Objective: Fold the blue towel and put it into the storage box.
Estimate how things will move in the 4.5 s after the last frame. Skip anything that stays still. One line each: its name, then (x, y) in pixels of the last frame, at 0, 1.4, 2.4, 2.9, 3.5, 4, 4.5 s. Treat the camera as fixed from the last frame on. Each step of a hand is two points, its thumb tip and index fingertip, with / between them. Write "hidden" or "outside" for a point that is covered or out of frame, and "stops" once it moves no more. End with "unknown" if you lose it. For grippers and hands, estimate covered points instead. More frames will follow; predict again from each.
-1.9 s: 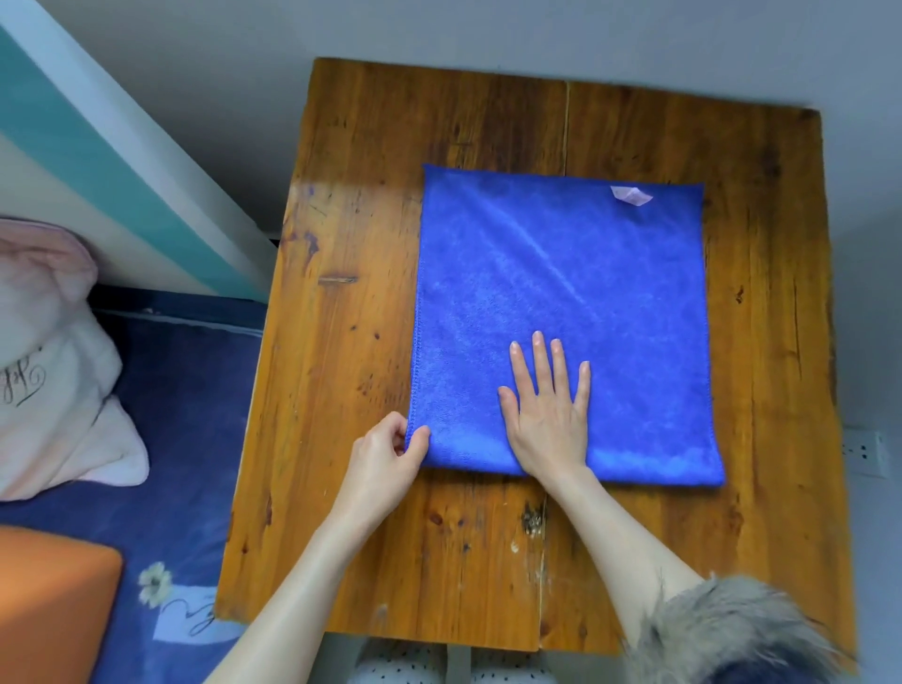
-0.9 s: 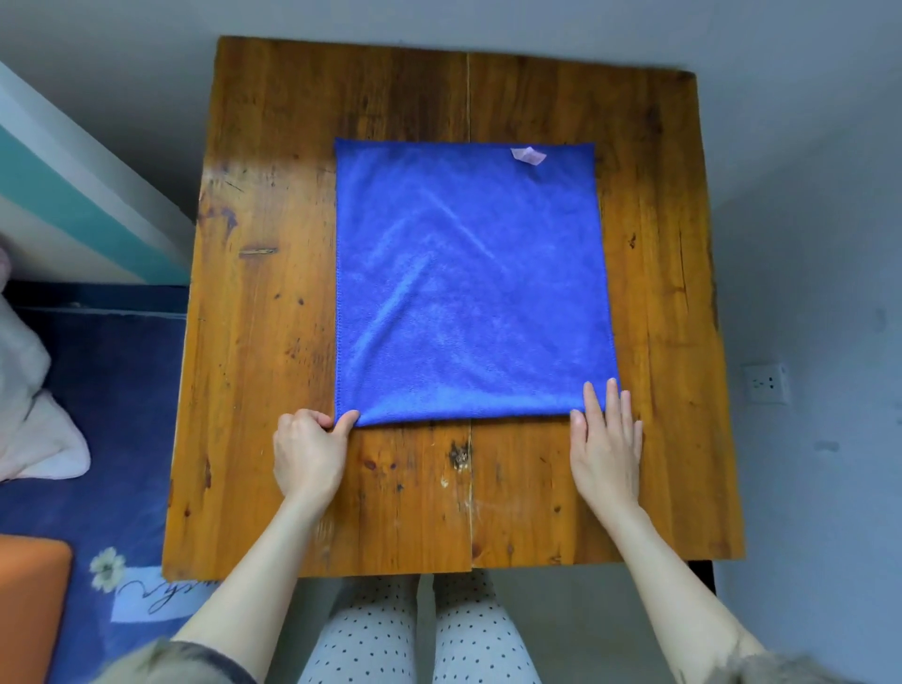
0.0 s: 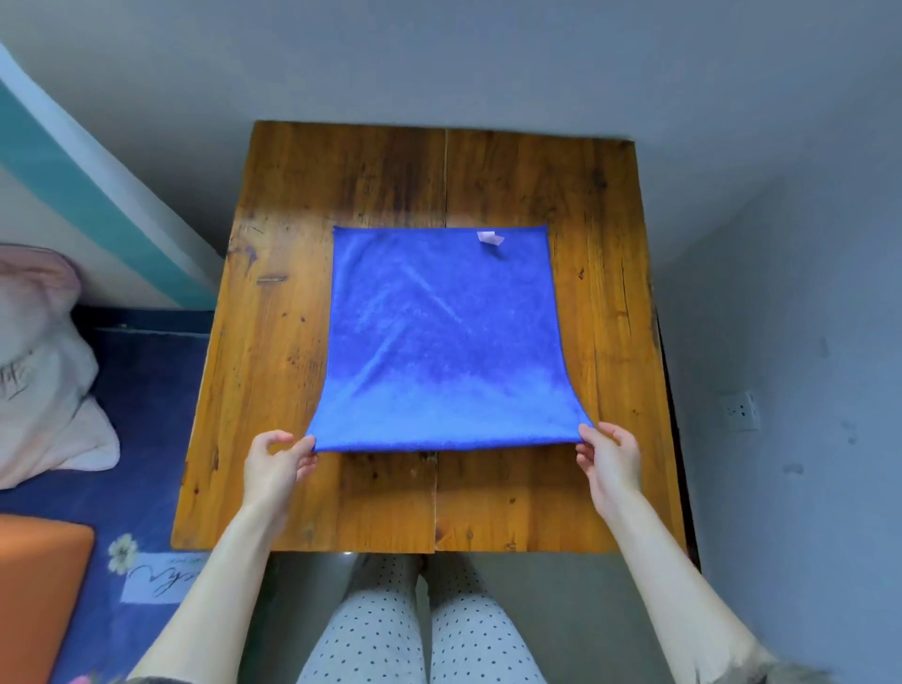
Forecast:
blue towel: (445, 336) (449, 335) (450, 338) (450, 338) (455, 337) (452, 329) (522, 328)
left hand: (313, 438)/(297, 433) (322, 283)/(326, 283) (430, 321)/(426, 292) (334, 332)/(325, 315) (353, 340)/(336, 347) (359, 332)/(362, 321) (534, 305)/(522, 286)
right hand: (581, 426)/(593, 421) (592, 295)/(583, 299) (459, 319)/(471, 291) (501, 318)/(519, 289) (416, 365)/(427, 330) (416, 364)/(426, 331) (571, 384)/(560, 374)

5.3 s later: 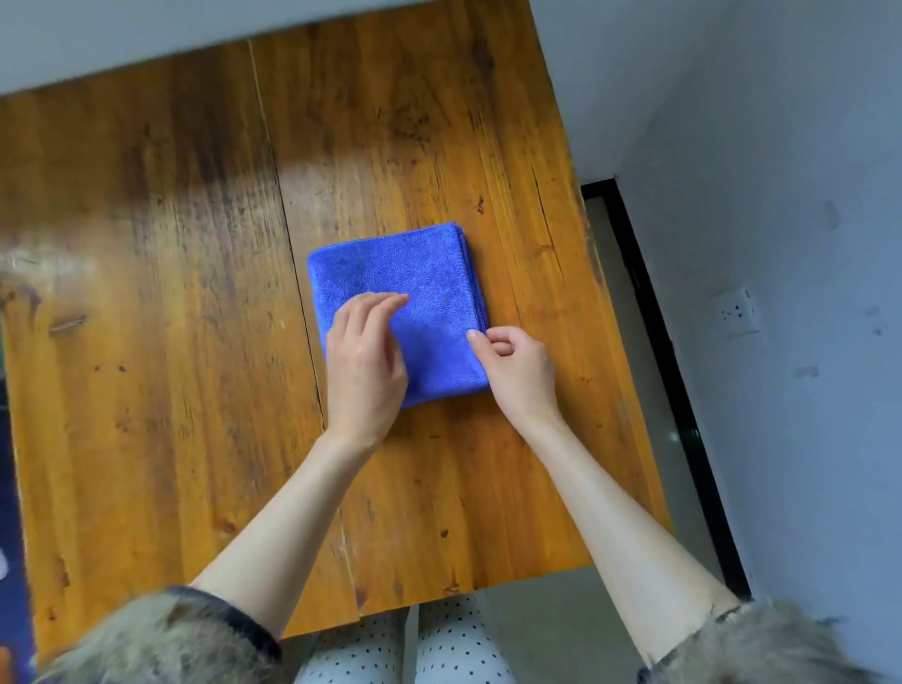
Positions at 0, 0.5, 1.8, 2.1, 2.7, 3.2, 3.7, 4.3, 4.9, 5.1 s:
blue towel: (409, 310) (408, 310) (400, 322) (396, 323) (183, 397) hidden hidden outside outside outside
left hand: (382, 331)/(400, 295) (428, 353)/(398, 299) (343, 320)/(328, 317) (348, 327)/(332, 321) (149, 396)/(153, 376) outside outside outside outside outside
right hand: (474, 328)/(479, 333) (484, 315)/(480, 319) (459, 299)/(467, 317) (452, 306)/(460, 306) (320, 324)/(309, 320) outside outside outside outside outside

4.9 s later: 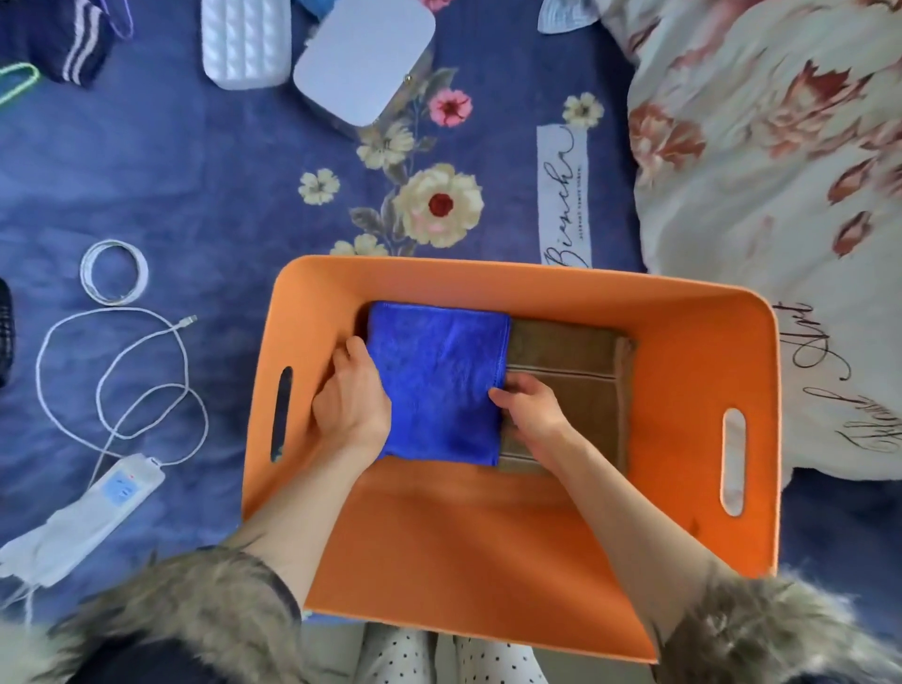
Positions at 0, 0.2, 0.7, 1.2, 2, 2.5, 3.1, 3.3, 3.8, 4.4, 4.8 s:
left hand: (357, 374)/(354, 352) (374, 394)/(376, 349) (415, 431)/(414, 325) (459, 425)/(437, 343) unknown
right hand: (488, 394)/(483, 385) (501, 387)/(517, 362) (466, 430)/(469, 336) (512, 410)/(551, 335) unknown

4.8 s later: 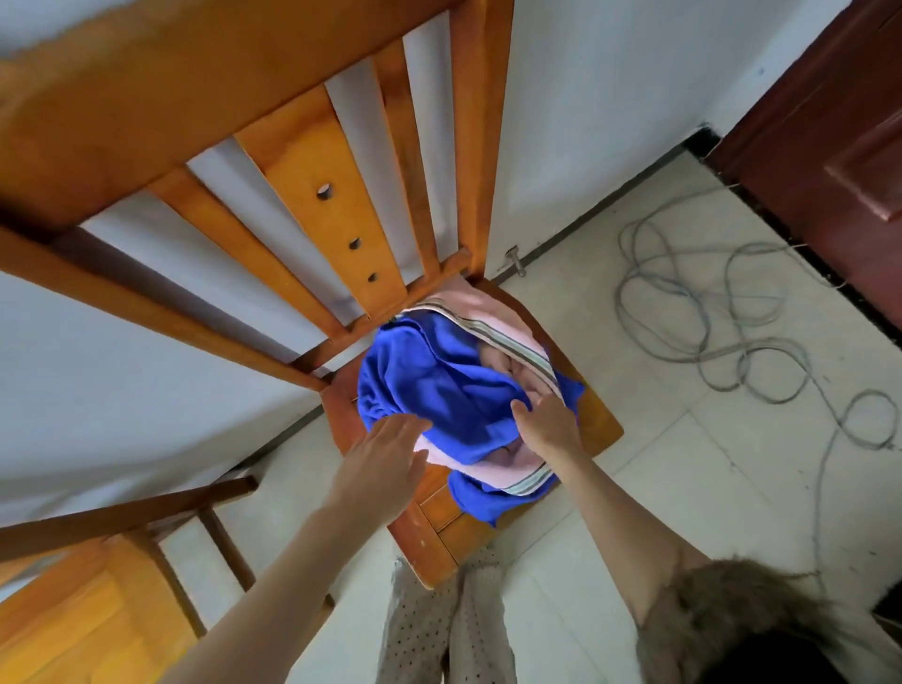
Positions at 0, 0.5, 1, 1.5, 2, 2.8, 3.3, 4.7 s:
blue towel: (437, 388) (427, 369) (351, 396) hidden hidden hidden hidden hidden
left hand: (422, 439)/(431, 402) (419, 381)/(443, 340) (224, 259)/(248, 278) unknown
right hand: (517, 400)/(523, 400) (463, 378)/(448, 371) (353, 181)/(323, 198) unknown

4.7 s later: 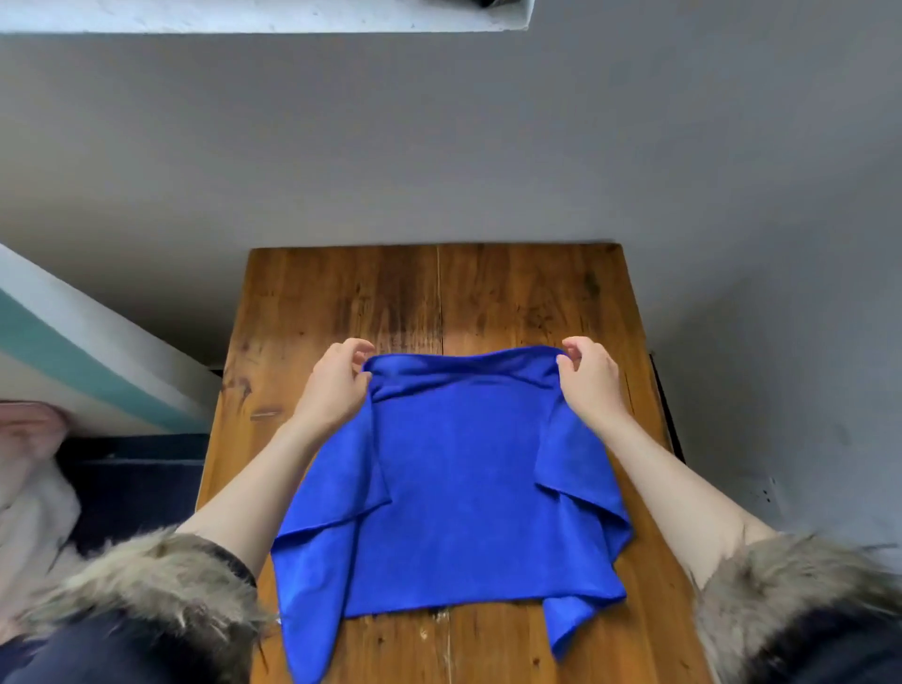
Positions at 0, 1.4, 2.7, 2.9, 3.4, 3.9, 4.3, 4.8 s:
blue towel: (454, 487) (393, 470) (408, 471) (442, 472) (460, 481) (535, 468) (500, 468) (438, 465)
left hand: (360, 368)/(371, 352) (291, 478)/(282, 425) (527, 516)/(525, 460) (544, 503)/(535, 438) (573, 491)/(578, 441) (616, 388)/(622, 350) (591, 433)/(598, 430) (579, 498)/(570, 497)
right hand: (565, 353)/(564, 339) (356, 501)/(385, 440) (628, 462)/(622, 468) (660, 428)/(662, 446) (679, 428)/(684, 454) (699, 467)/(714, 492) (671, 461)/(675, 468) (602, 387)/(612, 377)

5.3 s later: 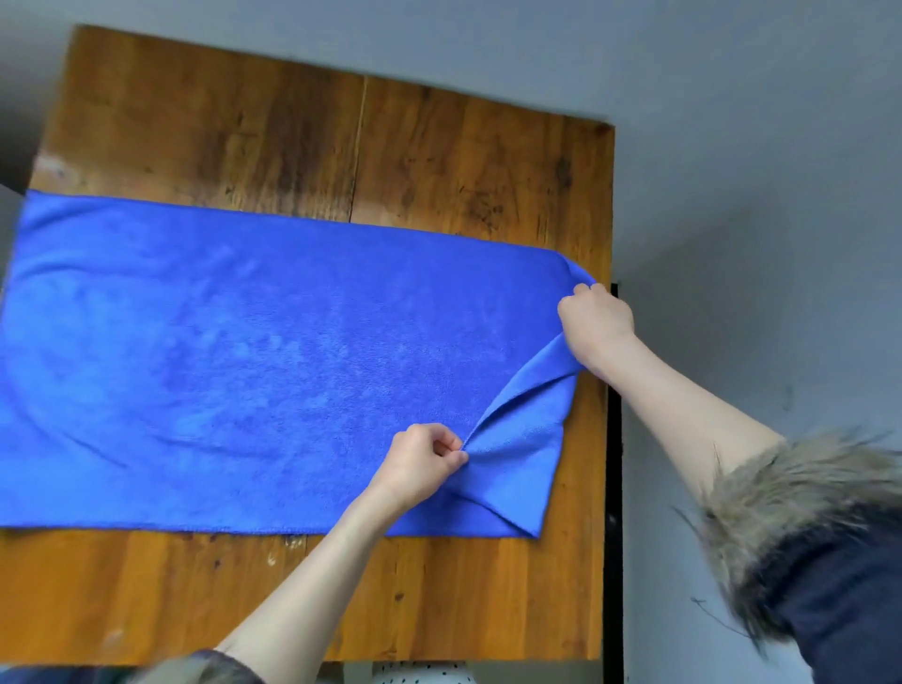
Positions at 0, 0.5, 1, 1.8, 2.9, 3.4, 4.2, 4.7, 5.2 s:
blue towel: (289, 374) (204, 380) outside (166, 369) (349, 449) (356, 443) (355, 440) (355, 433) (354, 432)
left hand: (464, 448)/(460, 453) (344, 442)/(325, 451) outside (14, 469)/outside (227, 297)/(240, 278) (218, 278)/(210, 279) (225, 265)/(225, 269) (248, 284)/(239, 268) (286, 298)/(280, 285)
right hand: (588, 317)/(576, 312) (429, 231)/(439, 253) outside (199, 295)/(222, 260) (469, 381)/(487, 389) (474, 300)/(485, 288) (490, 283)/(500, 287) (483, 284)/(484, 285) (472, 282)/(473, 282)

